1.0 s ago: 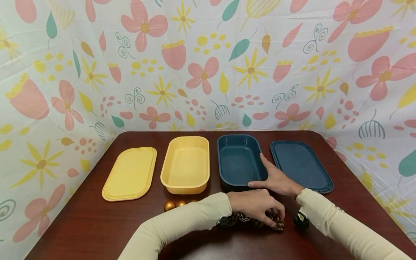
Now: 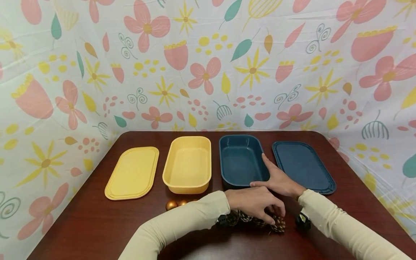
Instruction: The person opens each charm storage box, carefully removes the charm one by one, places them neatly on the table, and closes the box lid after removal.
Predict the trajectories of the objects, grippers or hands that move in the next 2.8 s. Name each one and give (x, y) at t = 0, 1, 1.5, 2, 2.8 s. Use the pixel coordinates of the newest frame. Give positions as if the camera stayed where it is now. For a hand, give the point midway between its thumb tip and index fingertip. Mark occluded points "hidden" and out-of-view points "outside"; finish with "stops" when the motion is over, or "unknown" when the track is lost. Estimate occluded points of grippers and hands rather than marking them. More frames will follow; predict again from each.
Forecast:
left hand: (285, 221) (190, 139) (183, 145) unknown
right hand: (263, 167) (263, 163) (261, 151) (260, 150) (255, 152)

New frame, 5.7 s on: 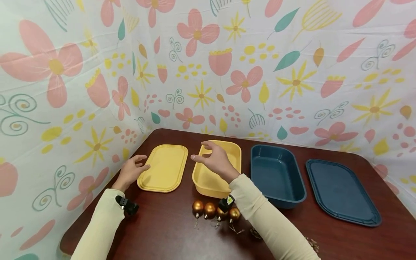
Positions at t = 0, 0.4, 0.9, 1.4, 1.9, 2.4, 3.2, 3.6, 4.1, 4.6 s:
yellow box lid: (163, 168) (163, 168) (163, 168) (164, 167) (164, 167) (161, 166) (161, 161) (163, 159) (170, 146) (186, 138)
left hand: (154, 161) (155, 163) (155, 165) (156, 166) (156, 163) (148, 157) (148, 159) (149, 157) (153, 148) (168, 142)
right hand: (203, 149) (192, 154) (174, 166) (172, 172) (173, 170) (170, 167) (174, 159) (180, 157) (195, 147) (215, 145)

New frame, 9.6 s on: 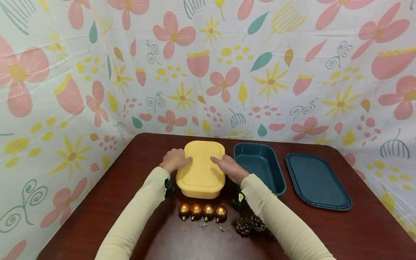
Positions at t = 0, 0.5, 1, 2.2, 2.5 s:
left hand: (194, 161) (202, 140) (275, 145) unknown
right hand: (225, 156) (228, 143) (273, 143) unknown

